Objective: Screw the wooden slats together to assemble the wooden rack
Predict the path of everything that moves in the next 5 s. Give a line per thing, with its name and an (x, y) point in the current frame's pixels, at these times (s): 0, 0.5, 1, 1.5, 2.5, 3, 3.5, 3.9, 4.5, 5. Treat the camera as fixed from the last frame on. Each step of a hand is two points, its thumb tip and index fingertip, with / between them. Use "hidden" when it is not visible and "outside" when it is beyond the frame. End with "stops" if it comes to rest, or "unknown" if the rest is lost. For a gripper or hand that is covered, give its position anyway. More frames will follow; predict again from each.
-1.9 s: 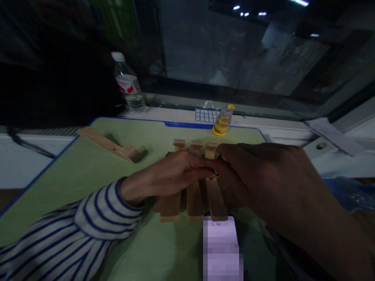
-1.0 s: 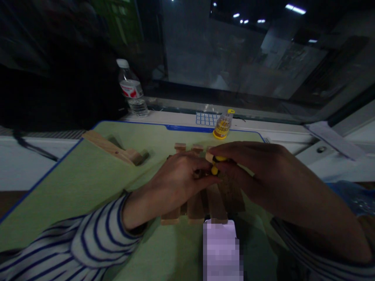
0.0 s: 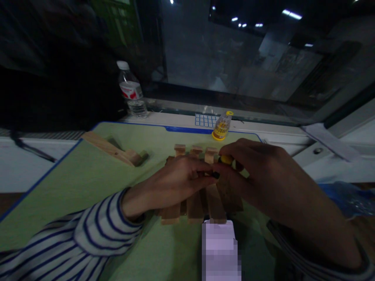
left hand: (217, 179)/(226, 177) (217, 180)/(218, 178) (216, 177)/(224, 178) (215, 177)/(227, 175) (216, 179)/(224, 177) (215, 179)/(224, 178) (216, 179)/(215, 179) (217, 179)/(217, 179) (214, 177)/(223, 184) (218, 180)/(225, 177)
right hand: (220, 166)/(223, 167) (223, 168)/(204, 157) (223, 165)/(211, 159) (222, 166)/(217, 162) (225, 169)/(209, 159) (222, 169)/(213, 161) (225, 167)/(209, 147) (223, 168)/(203, 160) (220, 170)/(213, 161) (217, 169)/(212, 160)

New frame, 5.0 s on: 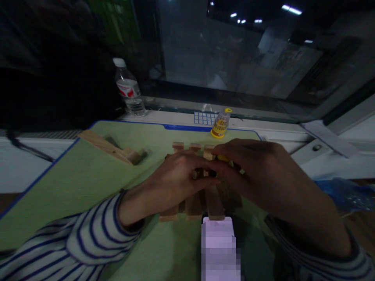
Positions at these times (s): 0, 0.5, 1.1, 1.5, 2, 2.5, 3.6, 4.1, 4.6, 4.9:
left hand: (216, 178)/(224, 175) (216, 177)/(215, 177) (216, 176)/(222, 178) (215, 175)/(222, 184) (212, 175)/(216, 185) (216, 175)/(220, 174) stops
right hand: (215, 166)/(210, 158) (220, 167)/(206, 160) (217, 165)/(210, 158) (216, 164)/(214, 156) (213, 163)/(223, 164) (217, 161)/(217, 156) (218, 160)/(212, 158) (216, 161)/(217, 159) (222, 163)/(203, 153) (221, 163)/(205, 156)

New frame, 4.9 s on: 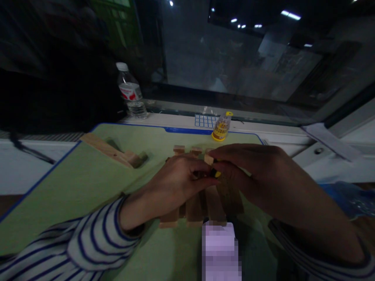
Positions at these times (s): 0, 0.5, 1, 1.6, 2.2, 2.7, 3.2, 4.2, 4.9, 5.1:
right hand: (222, 167)/(207, 160) (221, 164)/(217, 161) (218, 166)/(219, 166) (225, 168)/(207, 155) (221, 167)/(209, 157) (217, 168)/(215, 160) (225, 168)/(209, 160) (218, 168)/(219, 162) (219, 168)/(213, 158) (225, 168)/(210, 164)

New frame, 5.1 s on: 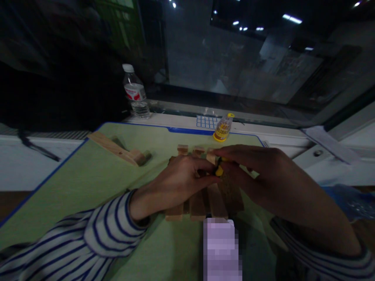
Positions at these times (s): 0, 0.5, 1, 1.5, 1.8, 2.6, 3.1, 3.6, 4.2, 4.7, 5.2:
right hand: (227, 166)/(213, 163) (224, 167)/(214, 159) (221, 165)/(210, 157) (230, 166)/(213, 161) (228, 166)/(218, 167) (227, 166)/(220, 160) (233, 168)/(215, 156) (233, 169)/(224, 167) (226, 169)/(221, 165) (225, 168)/(214, 158) (226, 168)/(214, 164)

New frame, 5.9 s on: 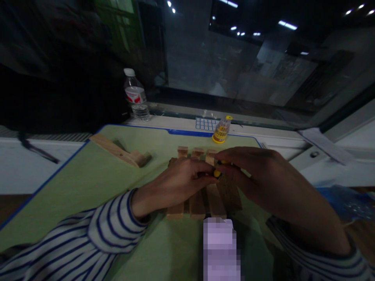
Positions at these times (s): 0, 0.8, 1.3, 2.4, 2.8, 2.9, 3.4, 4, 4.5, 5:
right hand: (222, 168)/(215, 168) (224, 168)/(207, 159) (225, 170)/(214, 165) (222, 169)/(211, 157) (223, 169)/(210, 164) (223, 169)/(210, 162) (221, 169)/(214, 162) (225, 168)/(213, 151) (230, 167)/(216, 160) (226, 166)/(217, 160)

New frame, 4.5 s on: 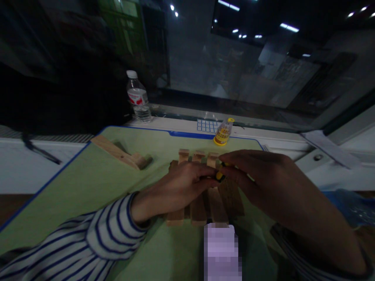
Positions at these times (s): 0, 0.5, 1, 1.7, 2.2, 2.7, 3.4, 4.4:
yellow and black screwdriver: (221, 173) (223, 171) (220, 173) (222, 173) (222, 172) (222, 170) (222, 170) (264, 199)
left hand: (217, 182)/(222, 184) (219, 183)/(224, 182) (217, 183)/(220, 183) (218, 184)/(226, 182) (217, 183)/(220, 182) (215, 181)/(221, 184) (215, 181)/(223, 186) (165, 175)/(167, 165)
right hand: (232, 171)/(218, 163) (228, 169)/(219, 163) (231, 174)/(213, 167) (228, 170)/(220, 166) (227, 170)/(210, 160) (225, 170)/(218, 166) (224, 171)/(219, 166) (279, 219)/(276, 209)

